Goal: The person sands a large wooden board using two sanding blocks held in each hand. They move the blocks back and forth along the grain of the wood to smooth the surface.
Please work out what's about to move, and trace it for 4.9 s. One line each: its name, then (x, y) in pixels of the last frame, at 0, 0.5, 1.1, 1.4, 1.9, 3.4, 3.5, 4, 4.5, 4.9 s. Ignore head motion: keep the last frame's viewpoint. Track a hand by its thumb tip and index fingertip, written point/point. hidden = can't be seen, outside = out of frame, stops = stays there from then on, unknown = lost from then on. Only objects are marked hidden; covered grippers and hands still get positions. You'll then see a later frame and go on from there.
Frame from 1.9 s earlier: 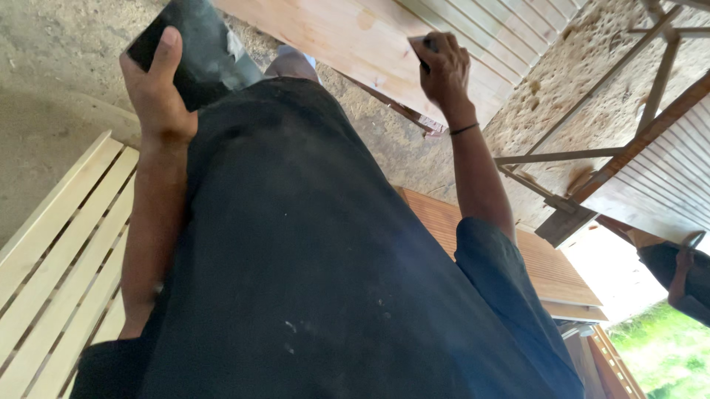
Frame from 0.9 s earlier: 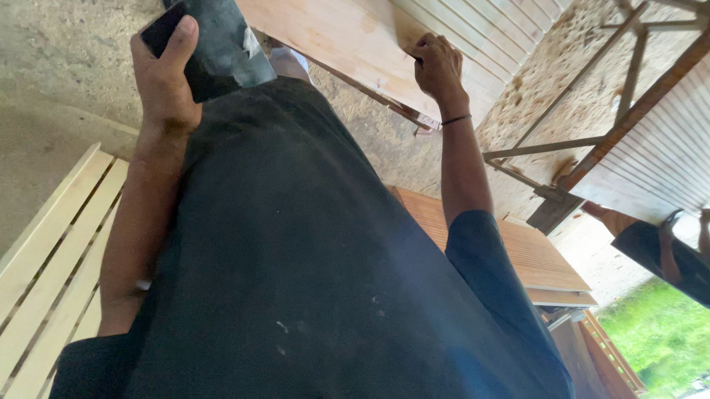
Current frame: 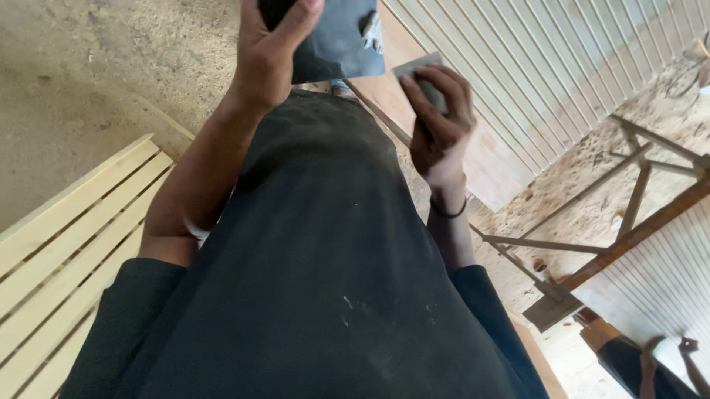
large dark metal scraper: (331, 35) (332, 47) (330, 63) (346, 65) (355, 69) (419, 80) (427, 79) (440, 73) (432, 71) (426, 66)
small metal scraper with black grip: (425, 84) (388, 93) (450, 113) (453, 111) (442, 116) (470, 103) (480, 108) (501, 126) (462, 107) (481, 107)
left hand: outside/(310, 27) (325, 30)/(334, 20) (315, 46)/(318, 42) (337, 43)/(339, 36) (347, 48)/(352, 58) (420, 57)/(423, 59) (425, 59)/(429, 58) (438, 55)/(418, 81) (436, 53)/(438, 63) (423, 46)/(425, 60)
right hand: (419, 100)/(399, 75) (385, 122)/(367, 100) (439, 125)/(447, 99) (440, 121)/(448, 99) (439, 123)/(440, 105) (454, 130)/(464, 99) (465, 131)/(471, 101) (487, 151)/(485, 120) (450, 134)/(449, 95) (468, 128)/(469, 91)

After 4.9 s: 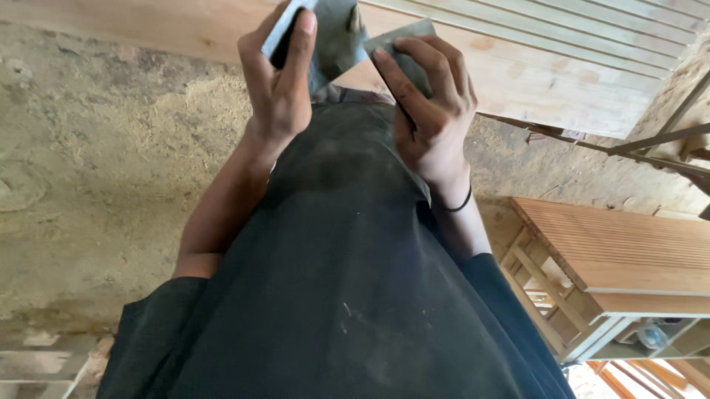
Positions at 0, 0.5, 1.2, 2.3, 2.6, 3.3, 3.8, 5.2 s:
large dark metal scraper: (322, 39) (247, 20) (218, 33) (233, 37) (237, 45) (229, 50) (227, 56) (367, 30)
small metal scraper with black grip: (404, 60) (328, 85) (436, 61) (439, 66) (441, 63) (447, 68) (460, 77) (448, 82)
left hand: (302, 21)/(321, 30) (228, 25)/outside (204, 30)/(214, 7) (215, 23)/(237, 21) (221, 28)/(239, 29) (214, 35)/(242, 36) (213, 36)/(230, 44) outside/(366, 5)
right hand: (404, 86)/(375, 51) (349, 114)/(325, 90) (441, 76)/(431, 51) (427, 82)/(428, 52) (427, 80)/(430, 50) (433, 80)/(434, 55) (453, 84)/(452, 62) (446, 104)/(438, 72)

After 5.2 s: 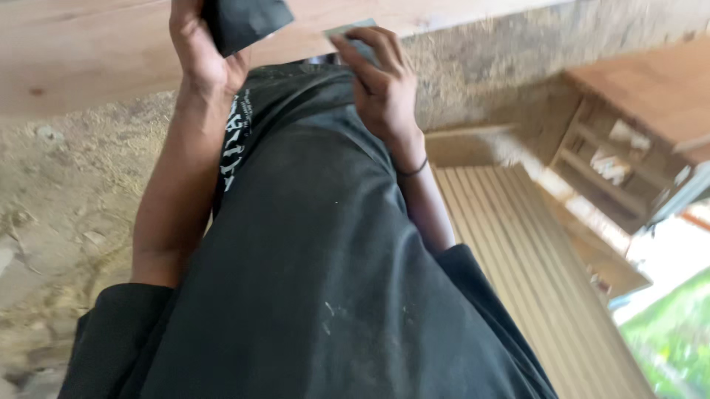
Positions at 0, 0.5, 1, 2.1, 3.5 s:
large dark metal scraper: (246, 18) (279, 27) (215, 28) (132, 39) (231, 11)
small metal scraper with black grip: (355, 42) (377, 49) (293, 66) (401, 23) (291, 30)
left hand: outside outside outside/(176, 4) (102, 38)/(114, 25) (251, 55)/outside
right hand: (367, 66)/(336, 37) (379, 80)/(346, 48) (317, 84)/(286, 70) (398, 37)/(386, 14) (307, 53)/(270, 14)

